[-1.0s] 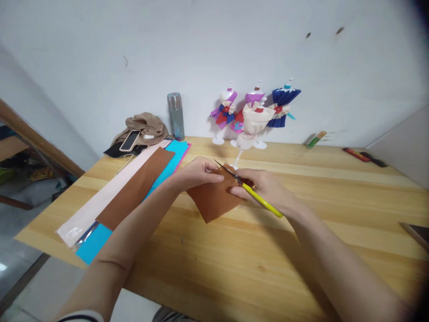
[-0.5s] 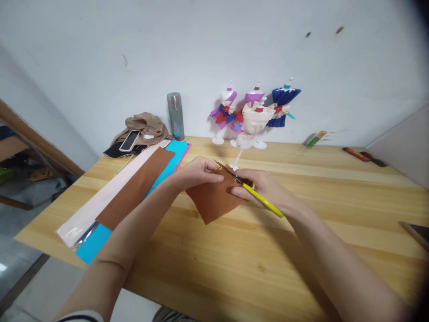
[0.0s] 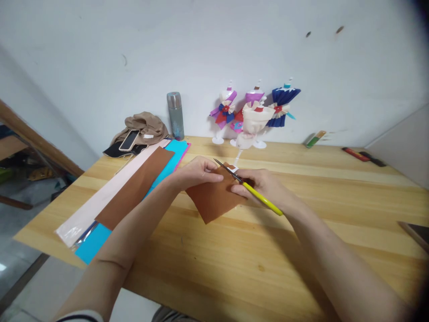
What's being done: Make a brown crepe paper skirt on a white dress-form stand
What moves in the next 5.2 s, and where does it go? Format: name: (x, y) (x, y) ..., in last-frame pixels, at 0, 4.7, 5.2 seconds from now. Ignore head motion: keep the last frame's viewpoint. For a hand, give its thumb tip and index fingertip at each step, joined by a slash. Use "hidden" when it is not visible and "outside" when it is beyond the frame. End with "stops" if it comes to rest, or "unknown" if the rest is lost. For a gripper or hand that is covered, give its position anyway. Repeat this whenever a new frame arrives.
brown crepe paper piece: (214, 199) (228, 169) (228, 160)
red and yellow handled scissors: (246, 185) (218, 223) (218, 223)
right hand: (225, 187)/(240, 191) (228, 172)/(235, 187) (256, 157)/(255, 157)

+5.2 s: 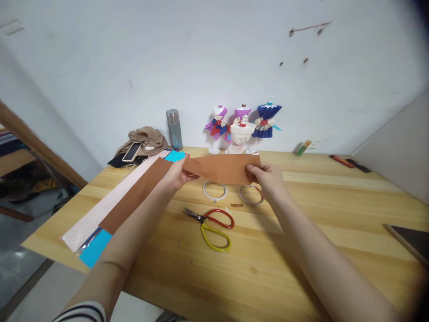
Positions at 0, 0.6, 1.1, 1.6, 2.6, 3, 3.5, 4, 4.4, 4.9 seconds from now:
brown crepe paper piece: (222, 169) (228, 174) (224, 171) (219, 175) (242, 201) (243, 251) stops
white tape roll: (215, 191) (215, 191) (215, 191) (215, 191) (215, 191) (211, 189) (206, 177) (211, 177) (218, 185) (221, 188)
left hand: (192, 151)/(195, 159) (213, 185)/(215, 172) (197, 172)/(196, 170) (193, 164)/(192, 162) (216, 183)/(217, 186) (202, 194)/(203, 196) (197, 184)/(196, 182) (202, 186)/(200, 182) (206, 194)/(206, 189) (213, 181)/(210, 185)

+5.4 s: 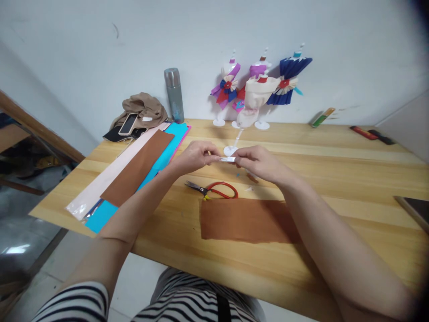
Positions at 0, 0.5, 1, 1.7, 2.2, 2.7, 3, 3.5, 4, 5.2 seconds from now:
white tape roll: (227, 159) (226, 160) (236, 148) (237, 148) (235, 149) (240, 143) (241, 143) (240, 146) (235, 151) (232, 144)
left hand: (218, 159)/(218, 161) (215, 165)/(211, 169) (221, 167)/(214, 172) (229, 152)/(214, 170) (224, 151)/(219, 158) (216, 153)/(213, 164) (239, 185)/(244, 175) (212, 145)/(215, 151) (225, 151)/(222, 156) (219, 143)/(218, 146)
right hand: (236, 161)/(240, 168) (234, 162)/(231, 169) (249, 148)/(247, 156) (247, 148)/(244, 155) (245, 150)/(244, 158) (253, 145)/(252, 152) (253, 144)/(253, 151) (252, 146)/(251, 153) (245, 152)/(246, 158) (248, 183)/(247, 187)

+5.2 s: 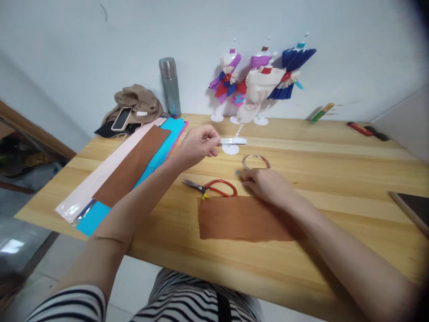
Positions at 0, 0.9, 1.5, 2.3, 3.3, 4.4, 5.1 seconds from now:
brown crepe paper piece: (247, 219) (247, 219) (247, 219) (247, 219) (247, 219) (252, 238) (259, 262)
white tape roll: (233, 141) (233, 143) (232, 142) (231, 143) (232, 158) (222, 186) (221, 187)
left hand: (218, 140)/(217, 143) (219, 140)/(218, 143) (219, 139)/(216, 142) (217, 139)/(216, 144) (224, 151)/(222, 157) (221, 194)/(214, 196) (217, 197)/(214, 202)
right hand: (246, 181)/(246, 184) (251, 184)/(251, 189) (290, 166)/(281, 166) (293, 177)/(286, 176) (214, 197)/(211, 202) (228, 213)/(232, 210) (230, 196)/(228, 197)

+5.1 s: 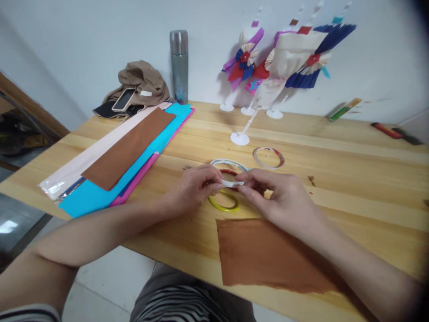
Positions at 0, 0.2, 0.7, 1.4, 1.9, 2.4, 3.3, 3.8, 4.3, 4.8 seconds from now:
red and yellow handled scissors: (219, 188) (219, 188) (219, 188) (219, 188) (219, 186) (238, 176) (240, 175) (239, 175) (218, 189) (221, 189)
white tape roll: (229, 173) (225, 167) (223, 169) (201, 119) (205, 128) (200, 128) (216, 140) (217, 143) (211, 135) (215, 138)
curled strip of white tape: hidden hidden hidden (226, 135) (219, 154) (218, 148) (228, 155) (230, 155) (229, 159) (229, 162)
left hand: (223, 184)/(219, 190) (222, 185)/(220, 193) (220, 178)/(214, 186) (179, 130)/(183, 131) (185, 136)/(189, 138) (181, 137)/(187, 138) (201, 147)/(195, 153) (203, 148)/(197, 155) (196, 141)/(193, 148) (200, 145)/(193, 151)
right hand: (239, 184)/(235, 186) (233, 181)/(234, 184) (240, 178)/(234, 171) (264, 156)/(259, 153) (233, 192)/(220, 181) (243, 185)/(241, 176) (242, 180)/(245, 172) (245, 181)/(245, 179) (223, 197)/(219, 189) (241, 172)/(227, 167)

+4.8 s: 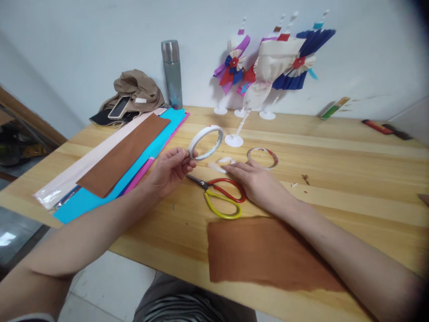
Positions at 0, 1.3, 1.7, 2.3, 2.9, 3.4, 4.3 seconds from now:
brown crepe paper piece: (269, 253) (269, 253) (269, 253) (269, 253) (261, 243) (259, 242) (252, 236)
red and yellow handled scissors: (216, 191) (216, 191) (211, 177) (202, 148) stops
white tape roll: (206, 142) (207, 142) (211, 148) (212, 151) (222, 172) (223, 177) (222, 180)
curled strip of white tape: (223, 165) (288, 156) (293, 161) stops
left hand: (192, 149)/(186, 156) (192, 149)/(185, 157) (197, 155)/(193, 162) (200, 155)/(196, 163) (216, 181)/(207, 186) (216, 187)/(210, 192) (220, 186)/(212, 193)
right hand: (235, 174)/(222, 169) (259, 178)/(257, 185) unknown

